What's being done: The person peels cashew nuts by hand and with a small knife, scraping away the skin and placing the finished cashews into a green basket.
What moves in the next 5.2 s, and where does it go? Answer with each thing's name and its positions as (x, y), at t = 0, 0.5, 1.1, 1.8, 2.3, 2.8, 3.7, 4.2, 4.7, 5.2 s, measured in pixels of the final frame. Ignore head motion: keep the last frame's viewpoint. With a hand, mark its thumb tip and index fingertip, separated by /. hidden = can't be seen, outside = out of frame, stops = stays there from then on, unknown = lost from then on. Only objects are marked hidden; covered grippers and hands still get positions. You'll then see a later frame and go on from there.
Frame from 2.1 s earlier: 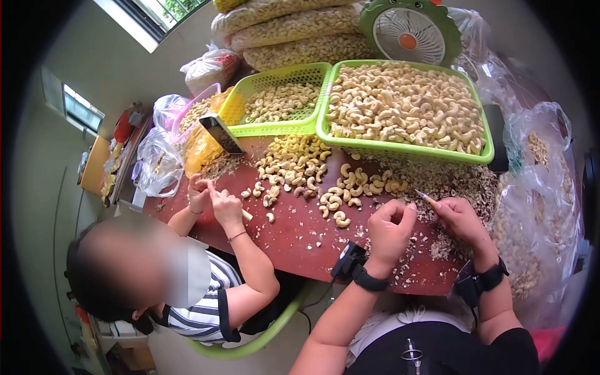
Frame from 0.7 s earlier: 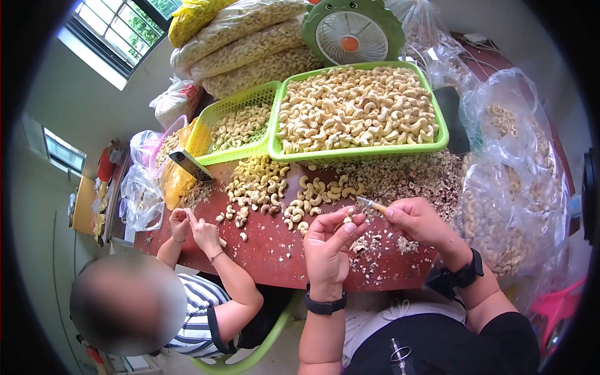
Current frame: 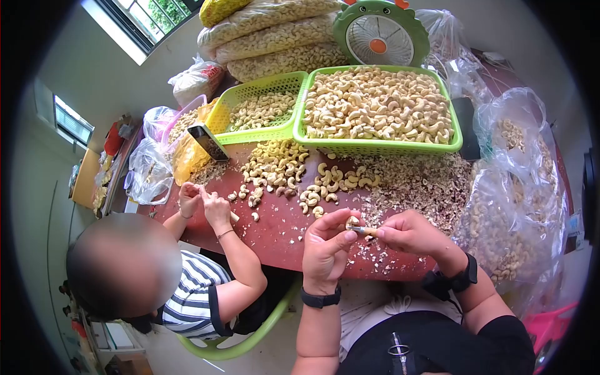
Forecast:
small wooden-handled knife: (367, 231) (366, 233) (369, 237) (368, 229) (367, 232) (366, 232) (371, 232) (366, 234) (364, 238) (381, 214)
cashew nut: (352, 222) (351, 229) (354, 233) (350, 232) (353, 228) (351, 228) (349, 230) (352, 227) (349, 233) (353, 260)
left hand: (352, 238)/(346, 211) (351, 242)/(350, 220) (355, 245)/(350, 226) (353, 237)/(346, 229) (347, 236)/(346, 227) (346, 236)/(344, 228) (345, 237)/(343, 229) (347, 236)/(347, 227) (347, 241)/(346, 230) (357, 270)/(344, 258)
right hand: (378, 233)/(386, 249) (374, 232)/(383, 249) (377, 236)/(386, 252) (376, 232)/(382, 245) (376, 236)/(382, 247) (374, 235)/(382, 249) (375, 233)/(380, 248) (374, 236)/(381, 251) (373, 237)/(380, 252) (389, 218)/(394, 234)

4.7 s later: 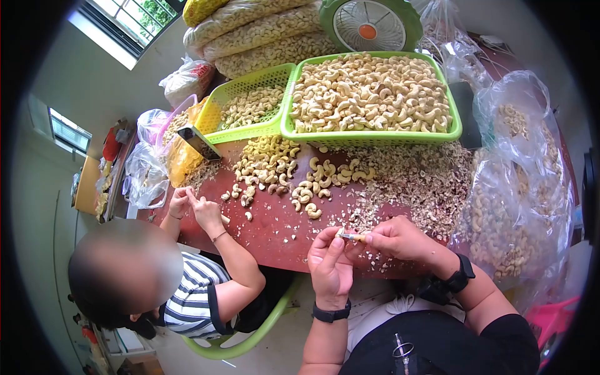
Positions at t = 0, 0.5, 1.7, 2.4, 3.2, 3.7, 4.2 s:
small wooden-handled knife: (357, 237) (375, 211) (386, 201) (365, 238) (361, 247) stops
cashew nut: (340, 232) (336, 269) hidden hidden hidden hidden hidden
cashew nut: (324, 193) (324, 193) hidden (346, 236) (339, 243) stops
left hand: (338, 242)/(336, 230) (340, 280)/(326, 267) (356, 206)/(353, 203) (344, 244)/(337, 234) (340, 249)/(336, 237) stops
right hand: (366, 236)/(374, 251) (383, 215)/(390, 232) (397, 207)/(403, 220) (372, 242)/(383, 252) (368, 249)/(382, 262) stops

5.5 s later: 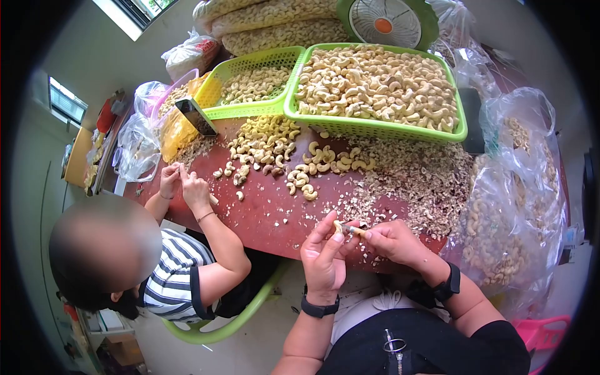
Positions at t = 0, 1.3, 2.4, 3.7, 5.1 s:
small wooden-handled knife: (358, 231) (357, 233) (384, 208) (384, 210) (388, 209)
cashew nut: (337, 227) (337, 225) (246, 57) hidden hidden
left hand: (340, 235)/(333, 212) (333, 233)/(334, 216) (264, 103)/(239, 89) (333, 141)/(322, 141) (315, 203)/(328, 178)
right hand: (365, 235)/(372, 253) (363, 236)/(368, 253) (391, 215)/(397, 233) (392, 218)/(398, 232) (396, 214)/(396, 232)

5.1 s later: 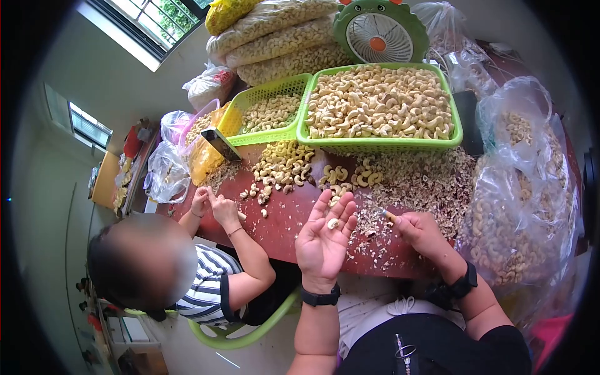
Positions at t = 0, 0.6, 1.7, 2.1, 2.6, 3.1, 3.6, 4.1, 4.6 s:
small wooden-handled knife: (390, 216) (389, 216) (372, 238) (370, 241) (370, 243) stops
cashew nut: (333, 223) hidden (357, 232) (355, 232) (353, 233) (354, 239) stops
left hand: (320, 214)/(331, 192) (340, 229)/(341, 220) (360, 239)/(356, 219) (359, 240)/(355, 220) (358, 240)/(353, 224) (360, 246)/(354, 228) (358, 249)/(356, 229) (357, 249)/(353, 231) (356, 248)/(351, 231)
right hand: (396, 220)/(400, 237) (397, 220)/(400, 236) (377, 240)/(387, 254) (376, 244)/(386, 255) (376, 245)/(388, 256) (376, 246)/(388, 259) stops

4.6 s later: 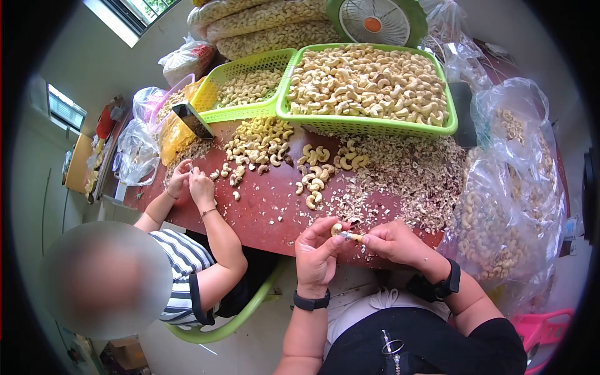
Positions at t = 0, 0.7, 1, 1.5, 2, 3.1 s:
small wooden-handled knife: (354, 236) (361, 227) (370, 220) (365, 226) (359, 229) (374, 220)
cashew nut: (336, 229) (333, 230) (332, 224) (350, 223) (339, 225) hidden
left hand: (341, 238)/(335, 219) (324, 227)/(327, 220) (333, 231)/(329, 216) (343, 229)/(345, 216) (338, 229)/(333, 225) (297, 157)/(289, 150)
right hand: (362, 239)/(375, 255) (370, 232)/(376, 248) (377, 223)/(387, 242) (374, 230)/(381, 245) (368, 235)/(375, 243) (383, 225)/(388, 234)

